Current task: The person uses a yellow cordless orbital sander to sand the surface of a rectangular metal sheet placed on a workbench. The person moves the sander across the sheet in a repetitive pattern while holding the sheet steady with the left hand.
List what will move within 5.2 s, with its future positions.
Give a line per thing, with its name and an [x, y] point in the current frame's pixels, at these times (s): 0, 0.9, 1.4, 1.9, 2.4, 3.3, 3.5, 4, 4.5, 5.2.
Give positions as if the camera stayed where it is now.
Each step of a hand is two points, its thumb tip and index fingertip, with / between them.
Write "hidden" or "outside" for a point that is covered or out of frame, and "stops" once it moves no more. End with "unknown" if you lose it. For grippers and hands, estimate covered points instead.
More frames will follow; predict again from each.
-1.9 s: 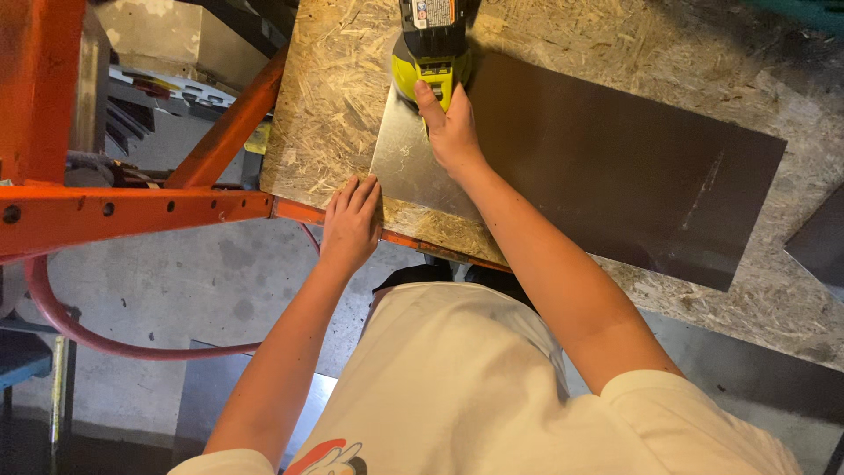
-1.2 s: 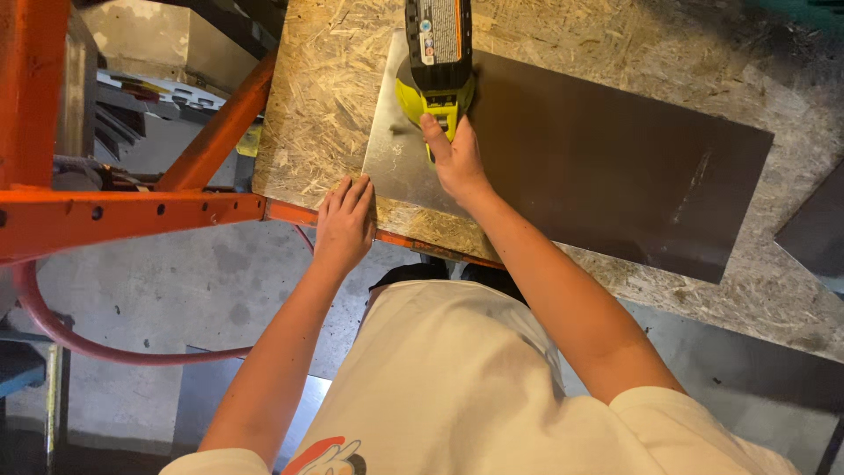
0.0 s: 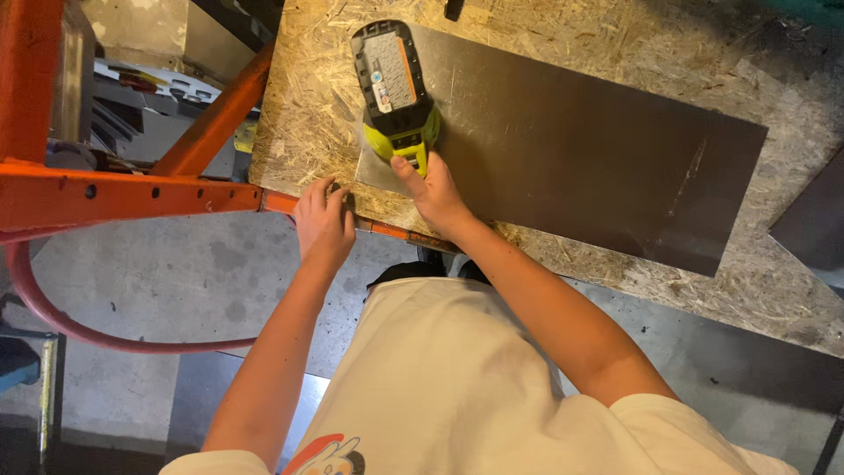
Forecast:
yellow cordless orbital sander: [398, 106] [410, 129] [448, 103] [460, 72] [464, 60] [470, 126] [470, 133] [488, 150] [508, 154] [530, 131]
left hand: [348, 212]/[348, 191] [354, 206]/[355, 189] [381, 211]/[383, 176] [381, 209]/[382, 177] [382, 207]/[381, 177] [385, 211]/[383, 176] [386, 199]/[382, 176] [391, 194]/[387, 172] [393, 199]/[388, 170] [395, 200]/[395, 167]
right hand: [398, 155]/[402, 171] [411, 187]/[413, 201] [440, 153]/[438, 165] [449, 106]/[447, 122] [457, 99]/[450, 89] [464, 178]/[473, 199] [468, 182]/[474, 207] [485, 198]/[486, 226] [502, 202]/[497, 218] [521, 181]/[510, 186]

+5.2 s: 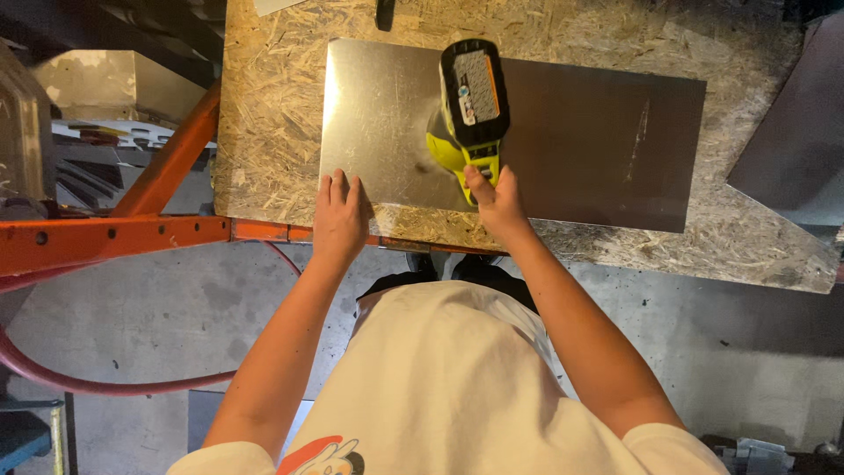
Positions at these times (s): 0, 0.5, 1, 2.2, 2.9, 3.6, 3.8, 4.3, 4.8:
yellow cordless orbital sander: [471, 121] [464, 83] [478, 70] [500, 130] [473, 164] [525, 161] [536, 155] [541, 124] [551, 86]
right hand: [470, 170]/[463, 177] [462, 123]/[460, 127] [470, 103]/[472, 114] [494, 177]/[488, 192] [476, 212]/[473, 213] [515, 209]/[510, 222] [523, 200]/[516, 217] [524, 168]/[520, 191] [535, 122]/[530, 146]

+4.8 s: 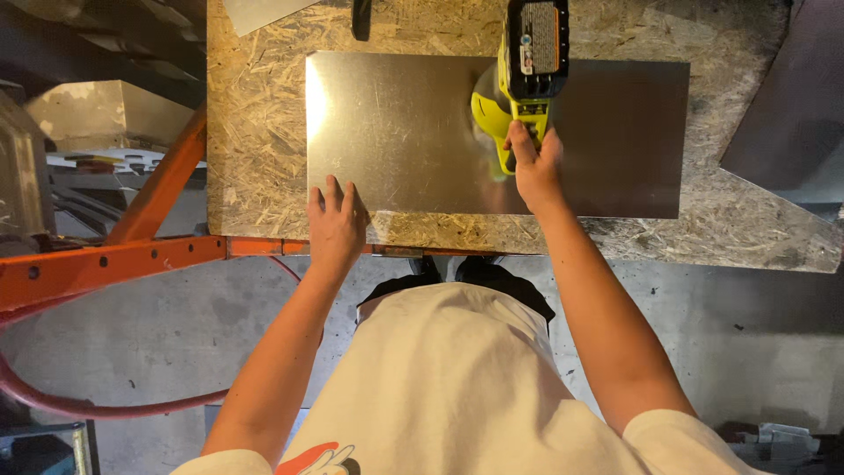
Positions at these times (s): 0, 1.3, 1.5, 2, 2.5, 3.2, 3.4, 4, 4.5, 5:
yellow cordless orbital sander: [529, 82] [569, 85] [573, 100] [572, 139] [557, 159] [603, 161] [613, 158] [614, 158] [638, 148] [632, 108]
left hand: [359, 213]/[350, 183] [358, 214]/[350, 183] [360, 214]/[351, 184] [363, 213]/[351, 182] [362, 214]/[351, 183] [363, 211]/[352, 180] [369, 202]/[354, 184] [379, 203]/[348, 174] stops
right hand: [516, 120]/[513, 143] [555, 126]/[551, 140] [560, 142]/[553, 157] [561, 184]/[547, 203] [544, 208]/[542, 217] [585, 204]/[572, 217] [595, 201]/[584, 214] [601, 208]/[587, 221] [621, 193]/[604, 210] [616, 155]/[608, 170]

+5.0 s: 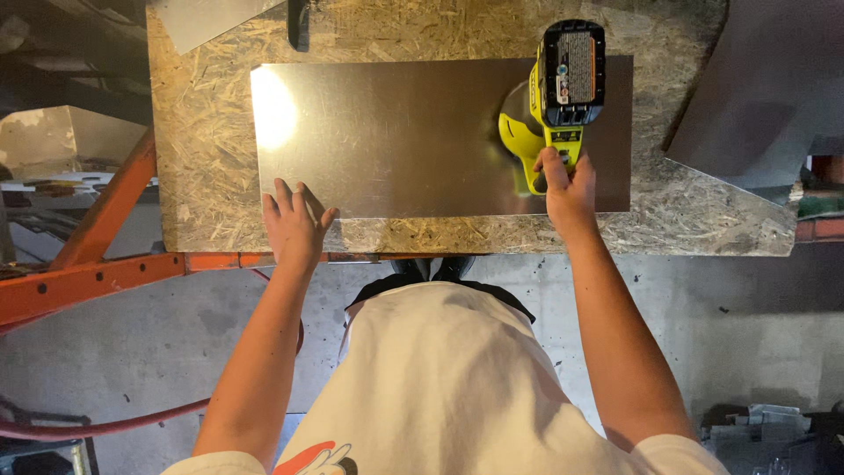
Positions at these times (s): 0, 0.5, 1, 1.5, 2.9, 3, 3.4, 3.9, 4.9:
yellow cordless orbital sander: [559, 103] [573, 67] [562, 63] [600, 64] [650, 92] [650, 99] [631, 125] [638, 145] [620, 168]
right hand: [548, 150]/[543, 165] [561, 108]/[551, 127] [554, 106]/[546, 123] [588, 101]/[583, 111] [631, 132]/[616, 150] [630, 139]/[613, 157] [613, 165]/[601, 183] [619, 186]/[607, 197] [604, 210]/[589, 226]

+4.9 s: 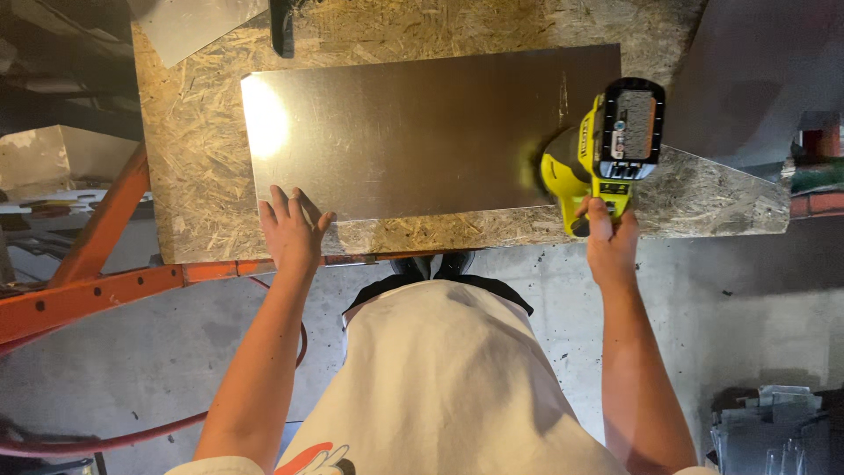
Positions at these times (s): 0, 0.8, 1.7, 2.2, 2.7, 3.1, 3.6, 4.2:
yellow cordless orbital sander: [611, 153] [557, 152] [527, 128] [542, 78] [526, 57] [501, 62] [478, 79] [483, 129]
left hand: [332, 214]/[295, 191] [326, 220]/[294, 191] [304, 226]/[286, 208] stops
right hand: [597, 196]/[584, 213] [522, 193]/[527, 209] [497, 175]/[505, 194] [512, 125]/[521, 128] [498, 104]/[509, 106] [475, 109]/[485, 110] [458, 128]/[469, 137] [464, 182]/[469, 189]

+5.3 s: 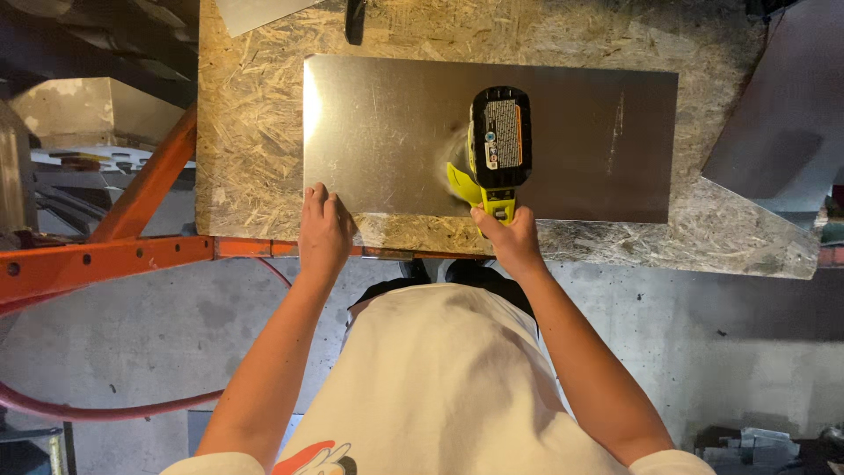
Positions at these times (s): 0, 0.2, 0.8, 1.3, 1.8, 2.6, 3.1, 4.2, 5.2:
yellow cordless orbital sander: [494, 158] [498, 148] [503, 95] [505, 71] [470, 71] [458, 120] [450, 149] [434, 161] [426, 91]
left hand: [345, 218]/[334, 196] [345, 218]/[334, 196] [344, 218]/[333, 197] [344, 220]/[333, 198] [344, 219]/[333, 197] [344, 218]/[333, 197] [343, 219]/[332, 196] [330, 248]/[320, 200] [321, 233]/[320, 199]
right hand: [474, 214]/[478, 219] [475, 201]/[478, 206] [476, 151]/[486, 158] [474, 121]/[485, 132] [444, 122]/[458, 128] [441, 181]/[454, 177] [440, 205]/[442, 215] [426, 222]/[428, 221] [410, 146]/[417, 144]

